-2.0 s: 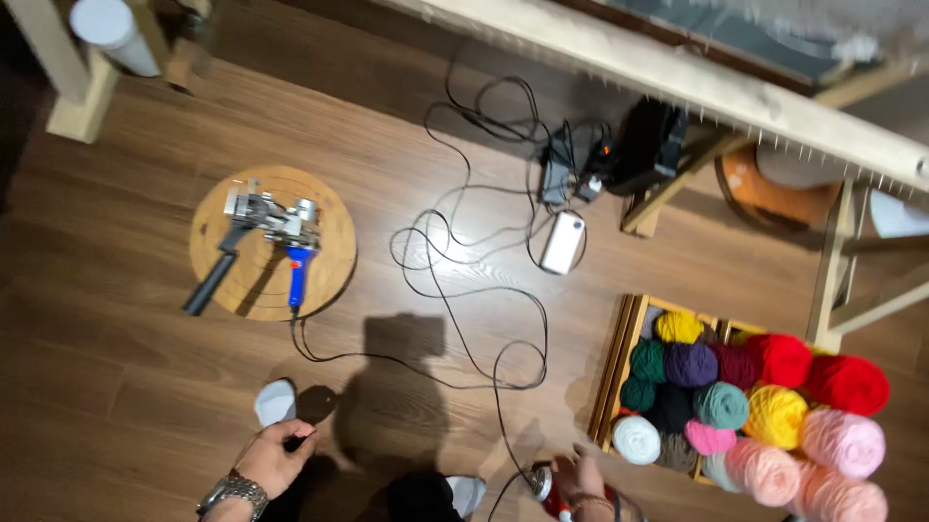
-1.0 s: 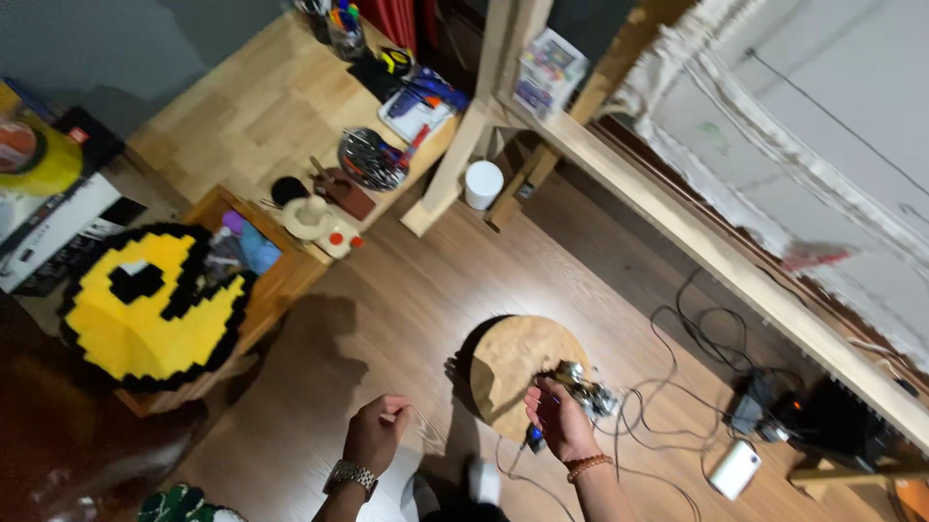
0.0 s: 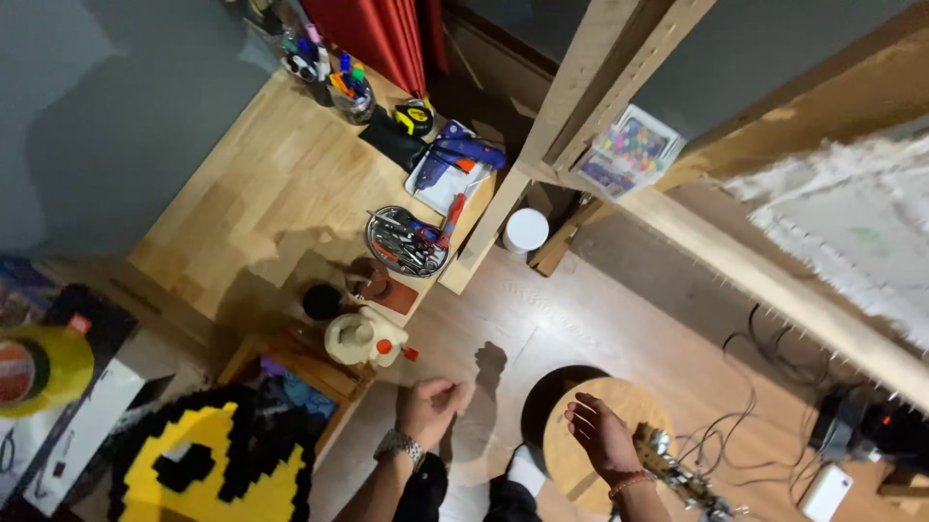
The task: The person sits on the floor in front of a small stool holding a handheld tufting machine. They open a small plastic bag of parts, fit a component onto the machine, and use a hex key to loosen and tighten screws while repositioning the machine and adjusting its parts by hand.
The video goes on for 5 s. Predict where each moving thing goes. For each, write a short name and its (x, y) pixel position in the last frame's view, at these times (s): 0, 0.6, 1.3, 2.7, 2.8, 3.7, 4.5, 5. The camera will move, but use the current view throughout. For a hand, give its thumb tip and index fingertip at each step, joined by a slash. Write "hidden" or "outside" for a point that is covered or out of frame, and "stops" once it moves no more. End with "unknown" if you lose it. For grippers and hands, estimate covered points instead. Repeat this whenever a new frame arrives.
tufting gun with blue handle: (674, 476) (674, 476) (674, 476) (677, 486) (677, 480) (651, 460) (657, 484) (650, 487)
left hand: (467, 386)/(457, 410) (417, 262)/(419, 267) (427, 263)/(417, 261) outside outside outside/(675, 511) outside/(681, 521) outside
right hand: (589, 400)/(574, 396) (542, 349)/(530, 346) (571, 315)/(563, 308) outside outside outside outside outside

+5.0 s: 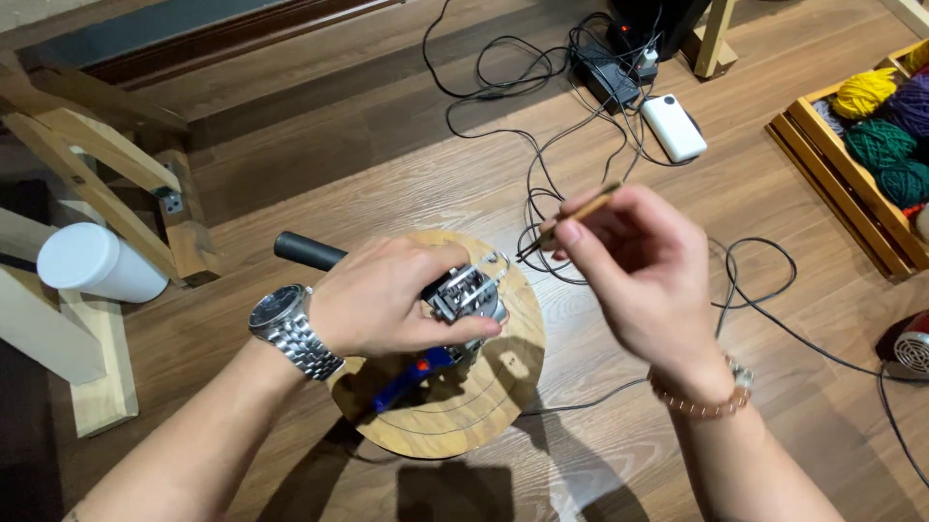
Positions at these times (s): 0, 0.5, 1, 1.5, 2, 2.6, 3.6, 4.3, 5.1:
gold tweezers: (572, 219) (562, 309) (515, 318) (542, 316) (539, 321) (526, 326) (523, 303) (533, 321) (537, 332)
left hand: (496, 338)/(443, 304) (499, 330)/(441, 302) (482, 318)/(448, 299) (490, 325)/(444, 304) (491, 324)/(442, 301) (488, 321)/(452, 295) (490, 321)/(455, 299) (489, 324)/(459, 297) (491, 324)/(463, 298)
right hand: (559, 234)/(571, 226) (543, 321)/(561, 306) (492, 325)/(509, 316) (518, 317)/(533, 317) (515, 327)/(529, 316) (506, 316)/(513, 322) (506, 303)/(511, 301) (505, 326)/(519, 315) (519, 331)/(525, 331)

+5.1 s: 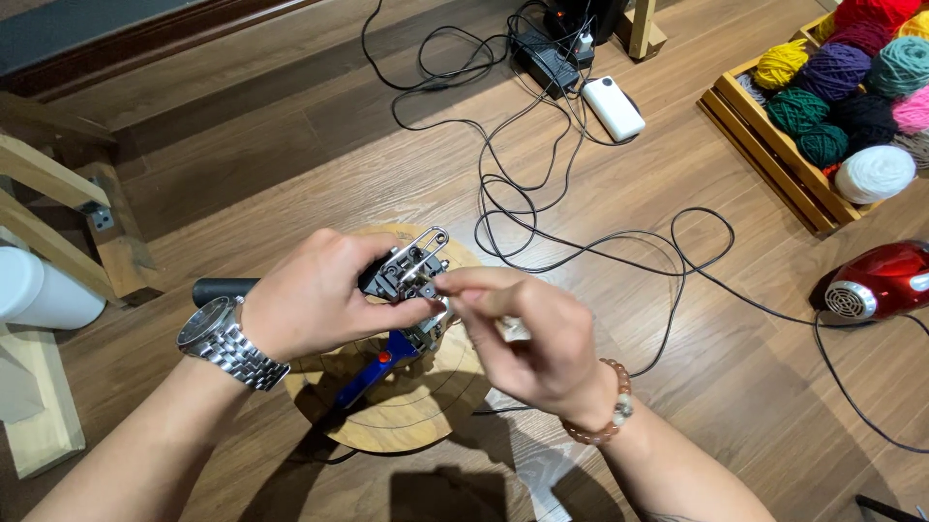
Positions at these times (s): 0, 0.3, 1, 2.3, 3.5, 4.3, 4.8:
tufting gun with blue handle: (406, 297) (410, 300) (392, 319) stops
gold tweezers: (472, 307) (511, 255) (416, 352) hidden hidden hidden hidden
left hand: (433, 307)/(405, 285) (442, 311)/(403, 291) (297, 410)/(298, 386) (139, 354)/(143, 349) outside outside outside
right hand: (454, 308)/(459, 307) (505, 254)/(518, 252) (396, 365)/(408, 354) (385, 431)/(363, 430) outside outside outside

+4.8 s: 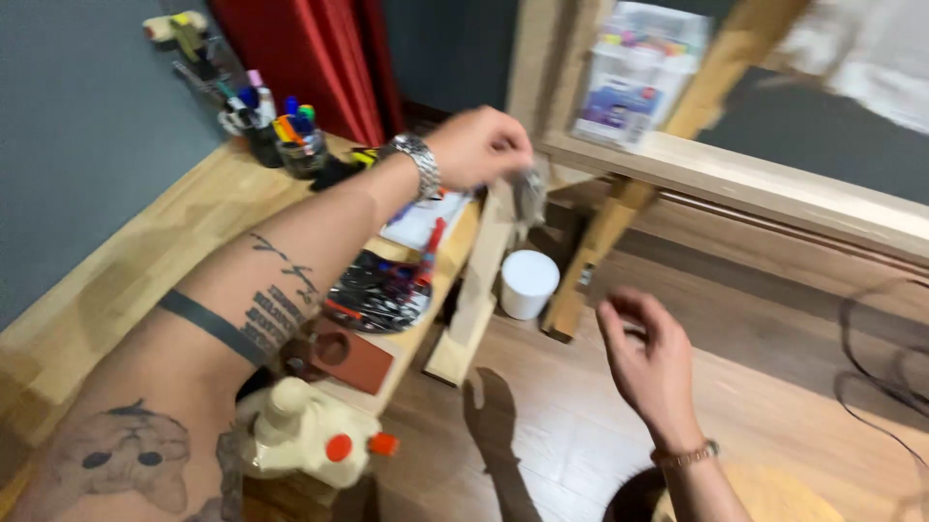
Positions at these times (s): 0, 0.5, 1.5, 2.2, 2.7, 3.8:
small clear plastic bag of hex keys: (528, 191) outside outside outside outside outside
left hand: (527, 165)/(527, 161) outside outside outside outside outside
right hand: (598, 306)/(610, 294) outside outside outside outside outside

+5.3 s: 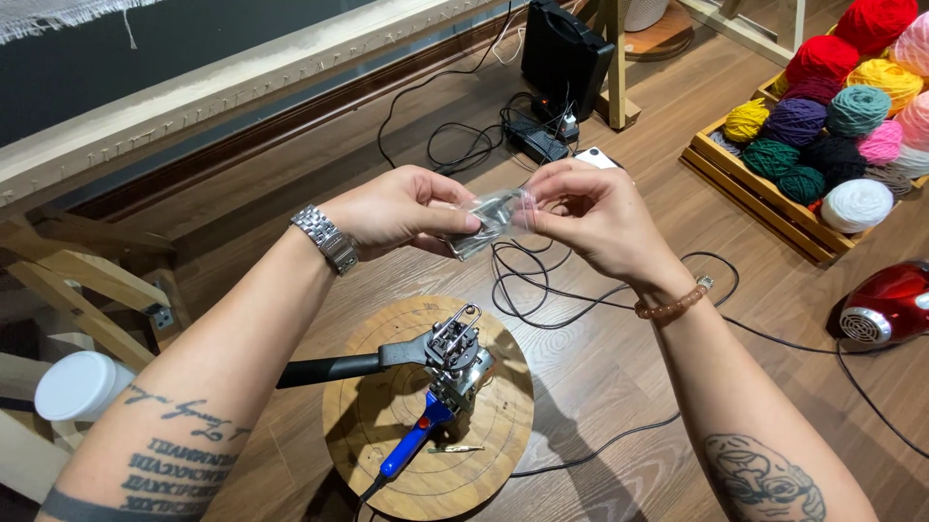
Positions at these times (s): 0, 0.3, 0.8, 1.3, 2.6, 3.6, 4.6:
small clear plastic bag of hex keys: (491, 222) (487, 223) (492, 216) (492, 221) (484, 242) (471, 220) (464, 233)
left hand: (480, 224)/(486, 218) (481, 223)/(484, 219) (471, 221)/(491, 214) (479, 229)/(497, 215) (482, 247)/(496, 239) (461, 245)/(476, 218) (455, 255)/(472, 225)
right hand: (518, 222)/(519, 200) (509, 227)/(510, 206) (525, 203)/(527, 193) (515, 197)/(519, 191) (506, 252)/(504, 234) (514, 199)/(511, 184) (546, 182)/(541, 172)

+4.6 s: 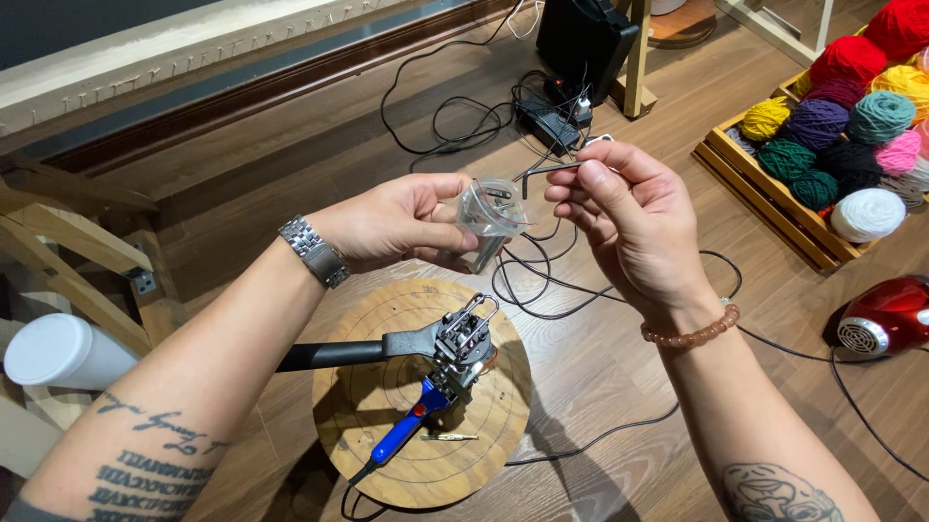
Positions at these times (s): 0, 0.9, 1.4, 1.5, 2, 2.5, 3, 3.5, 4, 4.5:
small clear plastic bag of hex keys: (489, 220) (452, 222) (408, 251) (400, 262) (368, 308) (381, 362) (377, 346) (379, 342) (387, 344) (374, 345)
L-shaped hex key: (547, 171) (483, 331) (487, 320) (483, 321) (452, 402) hidden hidden hidden hidden hidden
left hand: (479, 245)/(498, 212) (465, 243)/(482, 222) (444, 305)/(435, 270) (435, 313)/(431, 284) (415, 354)/(423, 325) (432, 394)/(420, 411) (428, 378)/(422, 381) (432, 375)/(421, 389) (435, 374)/(422, 382) (422, 384)/(421, 371)
right hand: (589, 171)/(582, 158) (505, 335)/(493, 334) (511, 321)/(492, 314) (513, 321)/(489, 311) (471, 452)/(460, 433) (393, 470)/(400, 443) (472, 358)/(478, 281) (459, 364)/(462, 287) (461, 363)/(464, 289) (466, 374)/(489, 272)

